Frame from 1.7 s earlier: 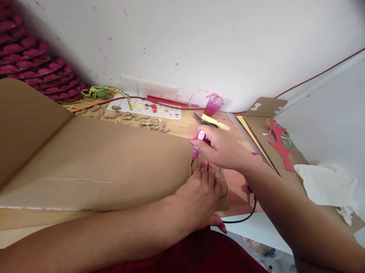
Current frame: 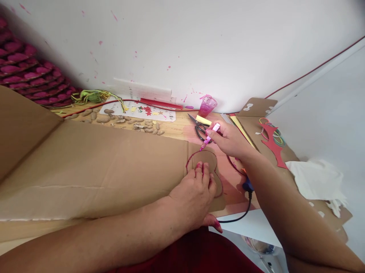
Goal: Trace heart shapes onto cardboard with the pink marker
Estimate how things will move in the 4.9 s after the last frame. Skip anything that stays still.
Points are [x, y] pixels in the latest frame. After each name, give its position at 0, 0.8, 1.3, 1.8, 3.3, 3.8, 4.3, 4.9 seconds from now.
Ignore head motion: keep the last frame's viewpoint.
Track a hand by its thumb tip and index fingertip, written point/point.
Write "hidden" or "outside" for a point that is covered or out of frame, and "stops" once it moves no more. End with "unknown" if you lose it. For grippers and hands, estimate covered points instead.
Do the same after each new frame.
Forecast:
pink marker: [210, 136] [223, 140] [231, 145] [235, 152] [237, 171] [237, 162] [238, 161] [239, 164]
left hand: [222, 230]/[213, 174] [220, 229]/[212, 175] [220, 229]/[212, 175] [219, 229]/[211, 176] [217, 226]/[211, 175] [217, 225]/[212, 175] [216, 222]/[211, 175] [211, 199]/[210, 176]
right hand: [207, 130]/[210, 136] [222, 133]/[224, 139] [231, 138]/[233, 145] [235, 144]/[235, 151] [236, 165]/[237, 171] [239, 156]/[238, 160] [239, 154]/[239, 159] [241, 158]/[240, 163]

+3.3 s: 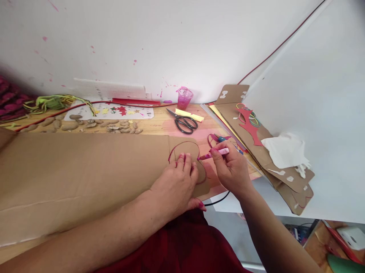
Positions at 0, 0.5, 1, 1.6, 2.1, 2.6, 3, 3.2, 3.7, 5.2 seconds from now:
pink marker: [214, 154] [214, 147] [215, 146] [216, 148] [215, 154] [219, 158] [226, 167] [227, 169] [228, 176] [226, 173]
left hand: [204, 208]/[195, 164] [204, 207]/[196, 163] [203, 205]/[195, 164] [196, 185]/[194, 164] [184, 176]/[194, 164] [183, 176]/[194, 164] [181, 175]/[193, 165] [182, 175]/[193, 164] [181, 173]/[193, 165] [184, 170]/[192, 169]
right hand: [212, 149]/[214, 155] [215, 140]/[216, 145] [215, 139]/[216, 144] [216, 142]/[217, 147] [216, 147]/[217, 152] [219, 151]/[221, 159] [227, 161]/[226, 167] [228, 163]/[227, 169] [228, 171]/[227, 177] [230, 165]/[229, 170]

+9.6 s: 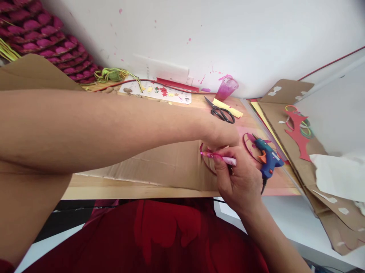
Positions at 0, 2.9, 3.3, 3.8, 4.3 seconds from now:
pink marker: [218, 157] [237, 179] [233, 176] [229, 173] [250, 184]
left hand: [229, 155]/[229, 155] [209, 147]/[220, 158] [210, 152]/[219, 161] [209, 155]/[217, 162] [210, 156]/[221, 160]
right hand: [216, 156]/[217, 157] [235, 177]/[234, 180] [233, 175]/[232, 178] [228, 173]/[229, 176] [248, 182]/[247, 186]

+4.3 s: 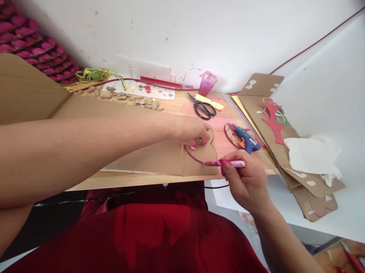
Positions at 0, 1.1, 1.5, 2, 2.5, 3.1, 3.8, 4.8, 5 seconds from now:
pink marker: [224, 163] [239, 160] [238, 163] [220, 163] [234, 165] [251, 163] [228, 153] [226, 154] [225, 155]
left hand: [192, 145]/[202, 147] [211, 149]/[204, 144] [211, 150]/[204, 142] [210, 150]/[206, 143] [211, 150]/[206, 142] [194, 138]/[202, 137] [185, 155]/[189, 130] [189, 162]/[193, 129] [188, 164]/[192, 130]
right hand: [222, 161]/[222, 165] [240, 157]/[240, 161] [237, 160]/[237, 165] [221, 163]/[219, 164] [235, 163]/[234, 167] [267, 158]/[258, 160] [239, 141]/[230, 150] [236, 142]/[231, 156] [235, 142]/[229, 154]

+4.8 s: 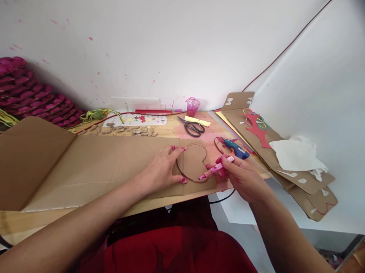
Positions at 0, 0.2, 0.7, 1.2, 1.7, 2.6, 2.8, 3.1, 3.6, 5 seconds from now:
pink marker: [216, 168] [215, 169] [200, 166] [189, 154] [193, 154] stops
cardboard heart template: [194, 163] [193, 164] [179, 168] [164, 163] [165, 162] [165, 161] stops
left hand: [187, 180]/[186, 149] [187, 182]/[185, 149] [173, 181]/[169, 150] [159, 179]/[157, 151] [163, 178]/[167, 162] [163, 175]/[168, 161] [163, 175]/[168, 161] [161, 173]/[168, 160] [160, 172]/[168, 162] [161, 172]/[170, 166]
right hand: [221, 156]/[222, 168] [221, 157]/[220, 167] [207, 155]/[205, 163] [195, 144]/[194, 150] [200, 146]/[198, 149] stops

